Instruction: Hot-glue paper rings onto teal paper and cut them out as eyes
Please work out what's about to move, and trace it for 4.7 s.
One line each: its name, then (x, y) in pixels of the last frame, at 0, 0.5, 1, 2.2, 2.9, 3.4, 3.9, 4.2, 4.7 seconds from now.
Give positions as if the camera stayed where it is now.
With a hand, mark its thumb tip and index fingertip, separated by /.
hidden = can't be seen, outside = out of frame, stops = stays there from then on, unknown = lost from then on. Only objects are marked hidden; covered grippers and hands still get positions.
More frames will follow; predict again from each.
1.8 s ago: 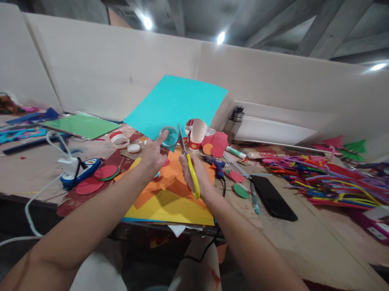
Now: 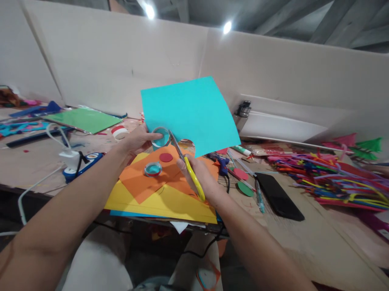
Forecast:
large teal paper sheet: (190, 113) (201, 105) (203, 110) (209, 110) (211, 116) (207, 120) (219, 122) (226, 124) (230, 131)
paper ring with teal backing: (160, 137) (163, 131) (166, 129) (166, 132) (163, 134) (162, 136) (162, 134) (168, 137) (165, 138)
left hand: (165, 137)/(167, 127) (168, 128)/(166, 123) (173, 130)/(170, 124) (174, 134)/(171, 132) (171, 139)/(170, 135) (170, 141)/(169, 137) (168, 135)/(167, 134) (175, 138)/(174, 135) (172, 139)/(171, 137)
right hand: (175, 161)/(185, 170) (175, 158)/(184, 168) (183, 152)/(180, 164) (177, 157)/(182, 164) (176, 159)/(184, 168) (176, 160)/(183, 169) (175, 161)/(183, 170) (176, 159)/(181, 165) (176, 158)/(182, 166)

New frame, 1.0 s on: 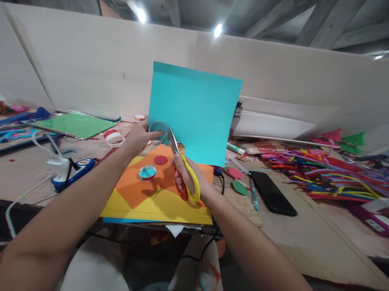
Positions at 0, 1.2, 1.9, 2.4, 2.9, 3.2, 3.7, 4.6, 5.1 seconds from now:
large teal paper sheet: (194, 112) (200, 111) (202, 117) (198, 122) (210, 123) (217, 124) (221, 132) (215, 140) (209, 147)
paper ring with teal backing: (159, 132) (157, 135) (154, 137) (154, 139) (153, 137) (159, 140) (156, 141) (157, 137) (159, 138)
left hand: (165, 133)/(162, 127) (166, 137)/(163, 135) (164, 142)/(163, 138) (163, 143)/(162, 139) (161, 137)/(160, 136) (168, 141)/(167, 138) (165, 142)/(164, 140) (163, 134)/(163, 133) (166, 138)/(164, 138)
right hand: (176, 154)/(174, 166) (170, 160)/(175, 167) (170, 161)/(178, 170) (169, 162)/(177, 171) (168, 164)/(177, 172) (169, 161)/(175, 167) (169, 161)/(176, 169) (169, 160)/(177, 166) (170, 157)/(177, 166)

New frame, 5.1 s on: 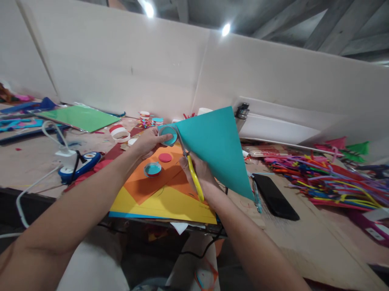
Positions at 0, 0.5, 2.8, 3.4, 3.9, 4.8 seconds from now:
large teal paper sheet: (218, 147) (211, 153) (200, 148) (196, 126) (196, 126) (203, 131)
paper ring with teal backing: (168, 136) (166, 138) (162, 155) stops
left hand: (174, 136)/(172, 136) (172, 140)/(170, 141) (182, 128)/(177, 130) (167, 129)/(164, 130) (170, 135)/(171, 134) (176, 140)/(180, 139)
right hand: (178, 155)/(184, 165) (177, 158)/(184, 166) (187, 159)/(182, 161) (182, 159)/(190, 169) (179, 161)/(186, 171) (178, 156)/(185, 167)

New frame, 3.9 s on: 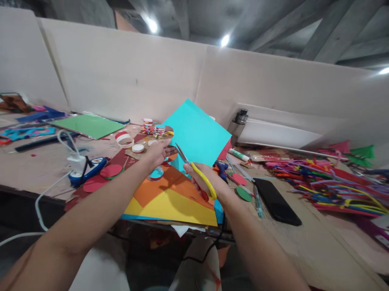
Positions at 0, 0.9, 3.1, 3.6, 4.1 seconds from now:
large teal paper sheet: (196, 133) (203, 137) (198, 137) (169, 103) (183, 119)
yellow and red scissors: (193, 167) (192, 163) (197, 159) (223, 156) (203, 176)
left hand: (171, 141)/(173, 140) (177, 145)/(181, 145) (190, 156)/(178, 160) (166, 130)/(162, 138) (172, 134)/(170, 133)
right hand: (180, 165)/(187, 175) (179, 160)/(186, 171) (188, 157)/(189, 162) (215, 146)/(212, 154) (203, 161)/(200, 164)

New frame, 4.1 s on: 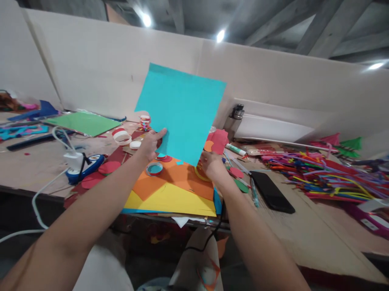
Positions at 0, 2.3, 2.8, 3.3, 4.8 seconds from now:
large teal paper sheet: (181, 113) (260, 140) (254, 142) (254, 135) (254, 135)
paper ring with teal backing: (162, 156) (162, 156) (162, 156) (162, 156) (166, 148)
left hand: (170, 129)/(168, 129) (174, 138)/(178, 138) (174, 138)/(176, 139) (160, 134)/(158, 136) (168, 144)/(162, 135)
right hand: (201, 156)/(198, 159) (272, 140)/(269, 140) (260, 137)/(259, 139) (219, 134)/(219, 130) (177, 181)/(179, 181)

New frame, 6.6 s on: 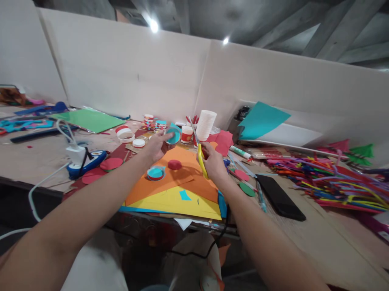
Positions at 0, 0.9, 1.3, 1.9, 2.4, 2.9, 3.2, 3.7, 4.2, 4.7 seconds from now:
yellow and red scissors: (200, 150) (195, 155) stops
left hand: (176, 134)/(173, 131) (179, 135)/(176, 132) (179, 136)/(176, 133) (179, 136)/(176, 132) (182, 138)/(178, 135) stops
right hand: (198, 156)/(198, 145) (186, 154)/(189, 157) (186, 154)/(191, 160) (185, 156)/(190, 160) (184, 156)/(188, 160) (185, 155)/(192, 162) (184, 157)/(191, 161) (185, 156)/(192, 162) (183, 157)/(191, 163) (184, 158)/(188, 160)

